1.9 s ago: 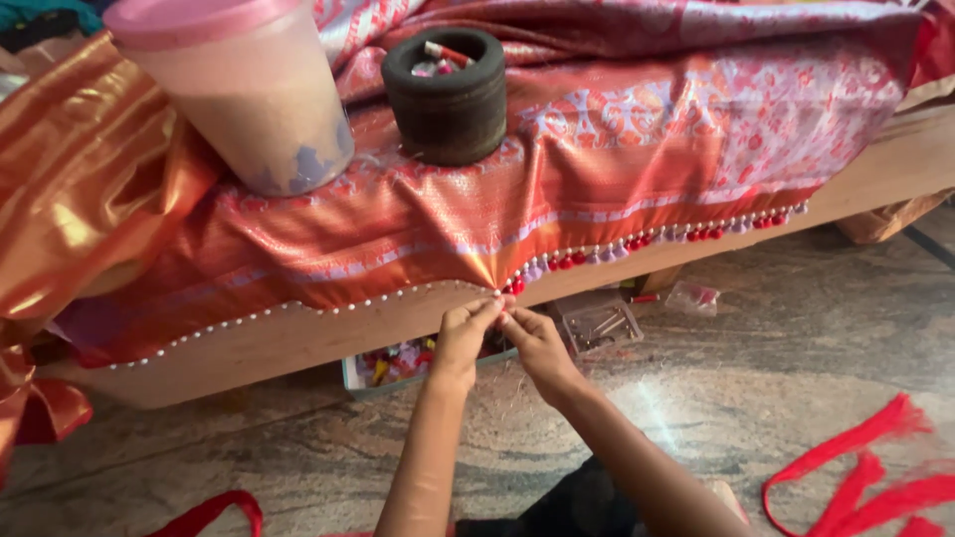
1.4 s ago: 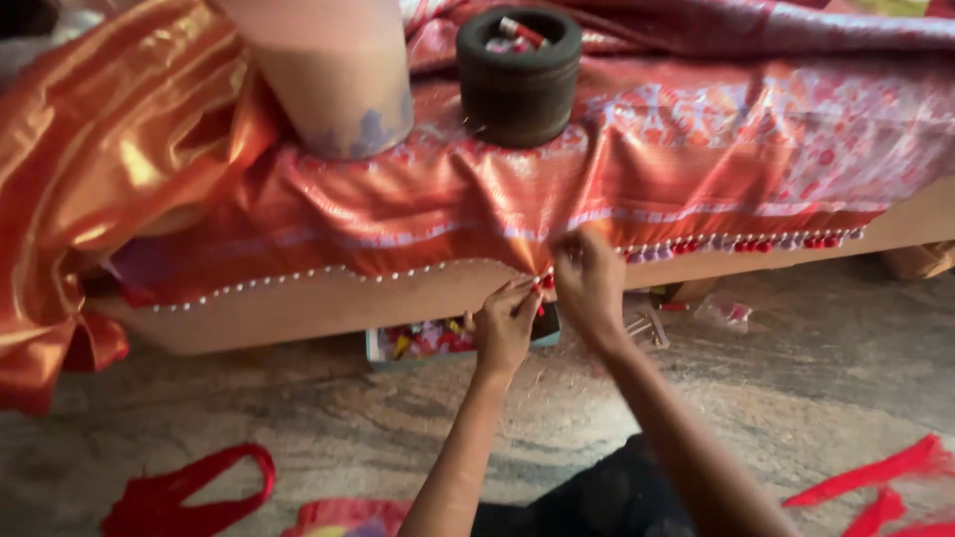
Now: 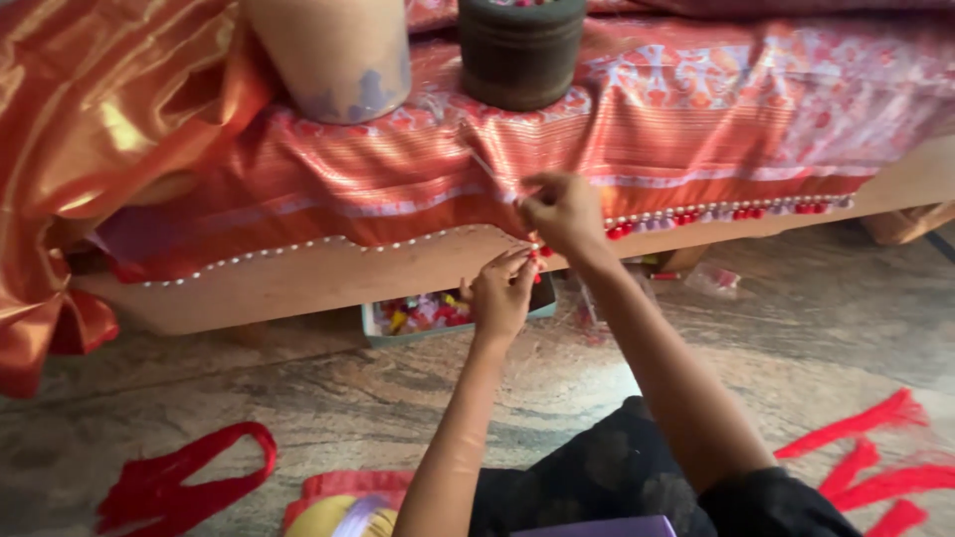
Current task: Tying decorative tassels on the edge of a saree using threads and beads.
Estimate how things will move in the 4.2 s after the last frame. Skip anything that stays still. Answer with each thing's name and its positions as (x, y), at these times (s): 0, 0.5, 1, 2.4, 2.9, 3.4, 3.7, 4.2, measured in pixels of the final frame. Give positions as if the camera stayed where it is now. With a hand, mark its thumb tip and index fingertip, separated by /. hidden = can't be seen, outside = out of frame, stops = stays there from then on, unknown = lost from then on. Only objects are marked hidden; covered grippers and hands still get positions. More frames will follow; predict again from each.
right hand: (520, 198)/(522, 184) (602, 320)/(596, 325) (817, 406)/(797, 407) unknown

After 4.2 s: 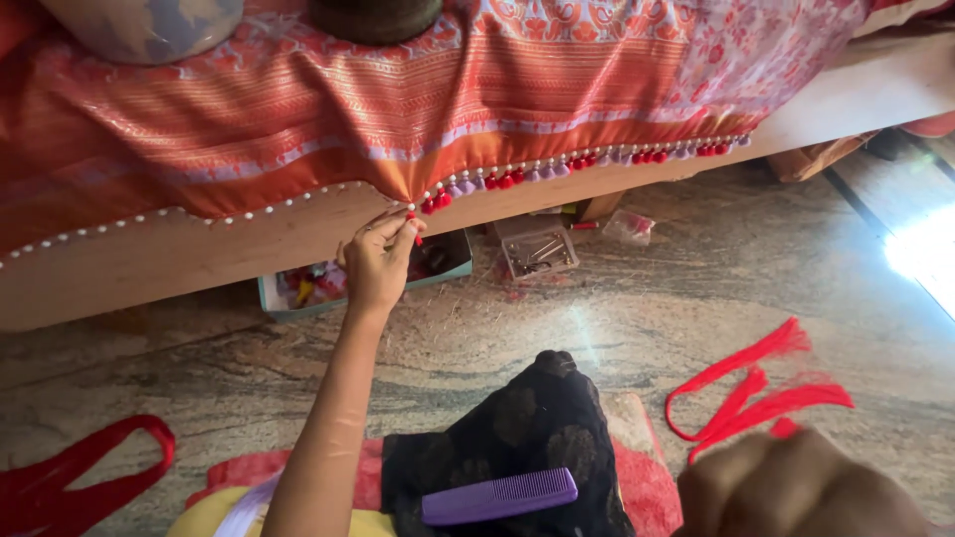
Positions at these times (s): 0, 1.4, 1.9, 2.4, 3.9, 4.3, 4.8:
small red tassel: (415, 228) (426, 233) (437, 242) (443, 252) (431, 245) (426, 243) (420, 247)
left hand: (411, 222)/(416, 225) (423, 227)/(427, 228) (433, 234)/(439, 232) (437, 241)/(449, 241) (429, 240)/(433, 237) (429, 244)/(427, 240) (420, 244)/(423, 241)

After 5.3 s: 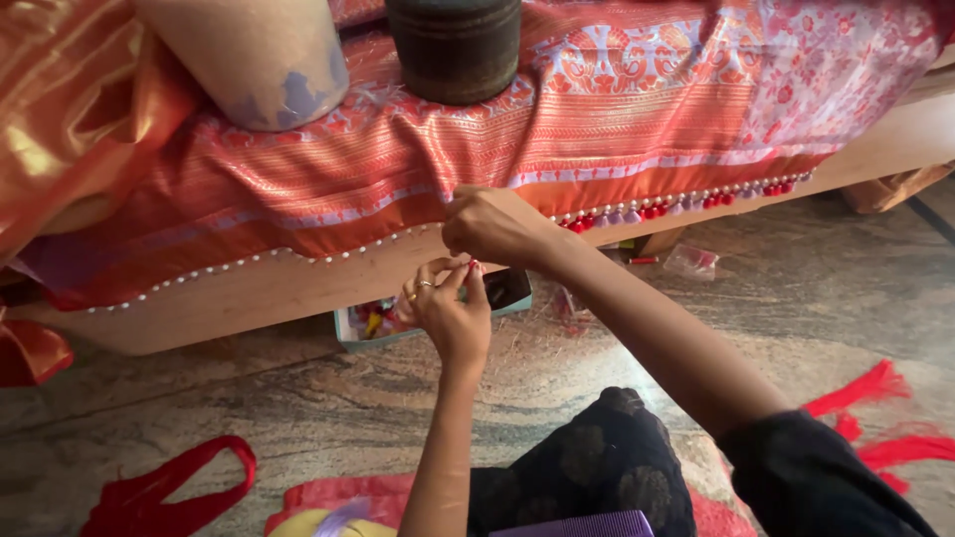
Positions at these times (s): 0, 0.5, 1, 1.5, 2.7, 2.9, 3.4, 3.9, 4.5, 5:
small red tassel: (475, 270) (479, 267) (481, 273) (493, 268) (501, 258) (499, 260) (495, 264) hidden hidden (500, 263)
left hand: (478, 268)/(473, 263) (479, 268)/(484, 265) (490, 266)/(483, 263) (490, 264)/(486, 263) (495, 254)/(493, 249) stops
right hand: (463, 250)/(471, 246) (493, 267)/(482, 251) (502, 264)/(492, 254) (506, 247)/(506, 252) (512, 251)/(511, 247) (508, 254)/(505, 243) (508, 260)/(510, 260) (512, 261)/(515, 261) (504, 248)/(499, 239) (505, 266)/(506, 258)

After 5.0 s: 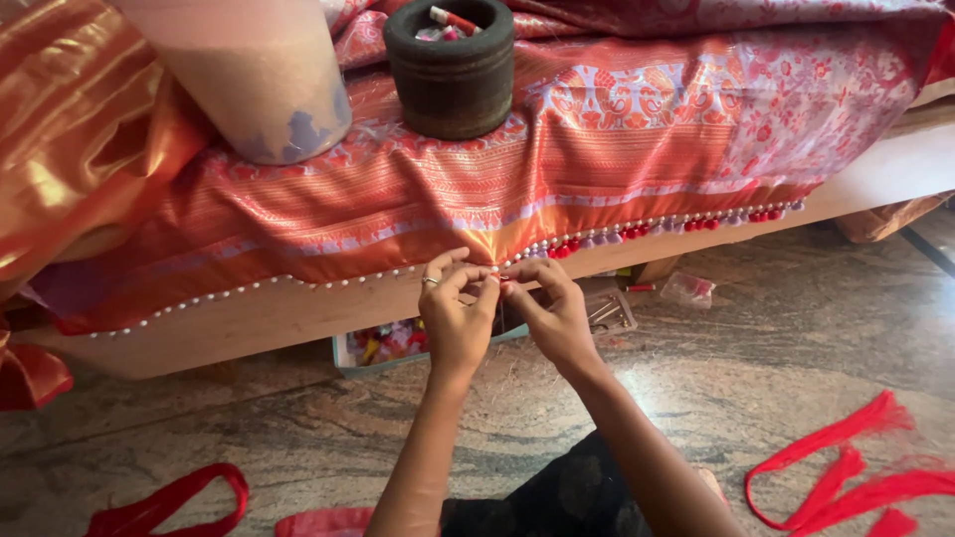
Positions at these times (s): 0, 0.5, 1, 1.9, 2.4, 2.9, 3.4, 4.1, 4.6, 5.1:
large metal scissors: hidden hidden hidden hidden hidden (574, 355) (563, 344) (603, 325) (597, 295) (593, 286)
small red tassel: (501, 286) (507, 291) (507, 291) (482, 269) (485, 267) (480, 261) (487, 263) (496, 265) stops
thin gold thread: (501, 313) (495, 273) hidden hidden hidden hidden hidden hidden (492, 285) (490, 287)
left hand: (492, 276)/(488, 274) (479, 268)/(483, 272) (499, 266)/(500, 291) (494, 273)/(475, 262) (470, 257)/(463, 269) (459, 262)/(466, 268) (465, 265)/(469, 278) (494, 300)/(487, 278) (492, 300)/(500, 301) (490, 300)/(499, 304)
right hand: (506, 289)/(507, 281) (526, 265)/(523, 266) (519, 267)/(518, 267) outside outside (608, 396)/(620, 419) (592, 383)/(600, 398) (633, 390)/(653, 347) (673, 335)/(666, 303) (670, 317)/(659, 293)

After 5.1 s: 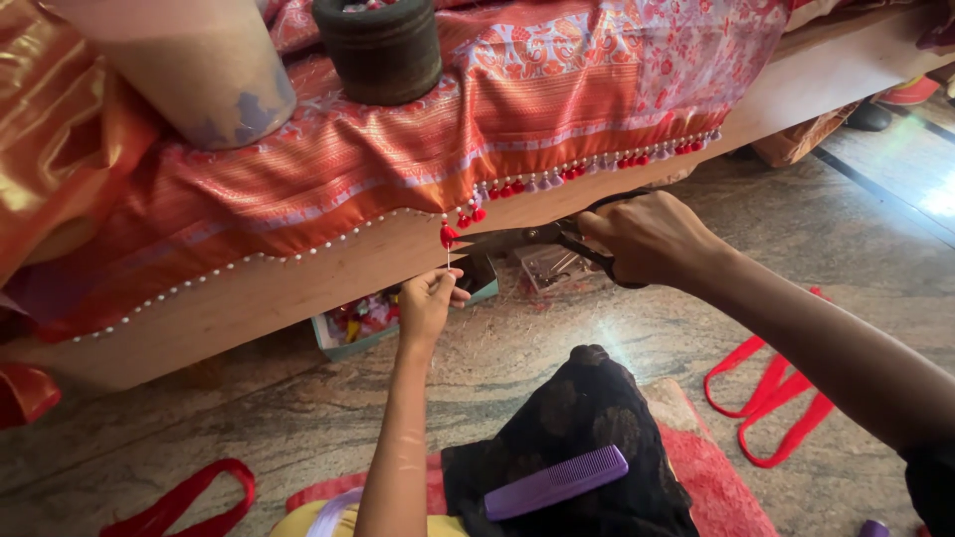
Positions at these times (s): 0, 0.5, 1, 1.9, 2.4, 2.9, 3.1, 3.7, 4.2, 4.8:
large metal scissors: (540, 234) (536, 238) (541, 239) (544, 216) stops
right hand: (613, 250)/(600, 230) (610, 253)/(597, 229) (621, 254)/(603, 231) (627, 217)/(595, 199) (640, 214)/(606, 191) (630, 215)/(595, 198) (632, 213)/(593, 194) (632, 218)/(591, 196) stops

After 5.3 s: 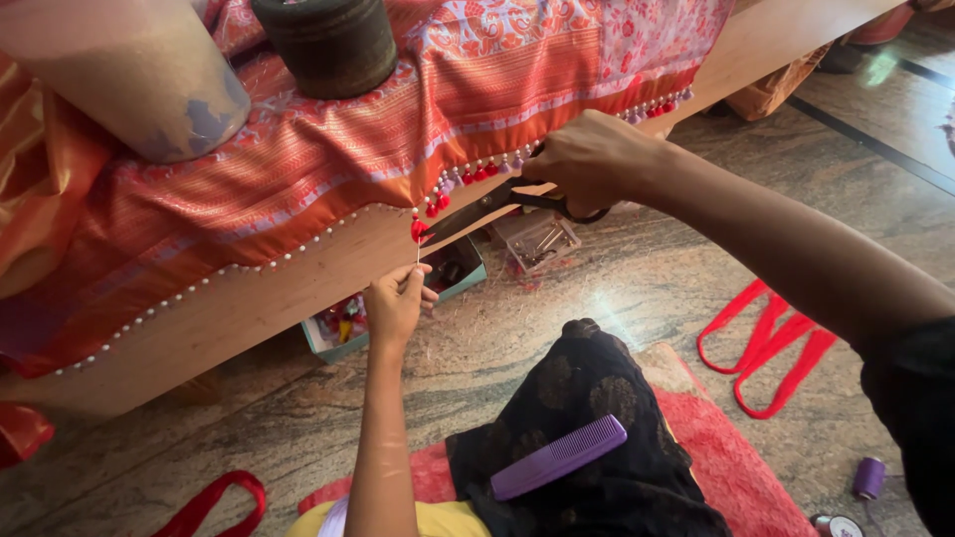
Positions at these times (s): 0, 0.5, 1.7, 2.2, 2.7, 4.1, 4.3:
purple comb: (560, 456) (560, 456) (560, 456) (577, 470) (523, 447) (582, 432) (573, 436)
left hand: (418, 267)/(428, 271) (411, 271)/(419, 272) (455, 372)/(464, 377) (539, 456)/(535, 453) (407, 245)/(417, 233) (416, 231)/(428, 228) (412, 231)/(425, 229)
right hand: (577, 190)/(540, 175) (582, 186)/(544, 172) (667, 511)/(646, 503) (580, 489)/(593, 490) (568, 423)/(564, 427) (593, 449)/(573, 427) (624, 509)/(629, 507)

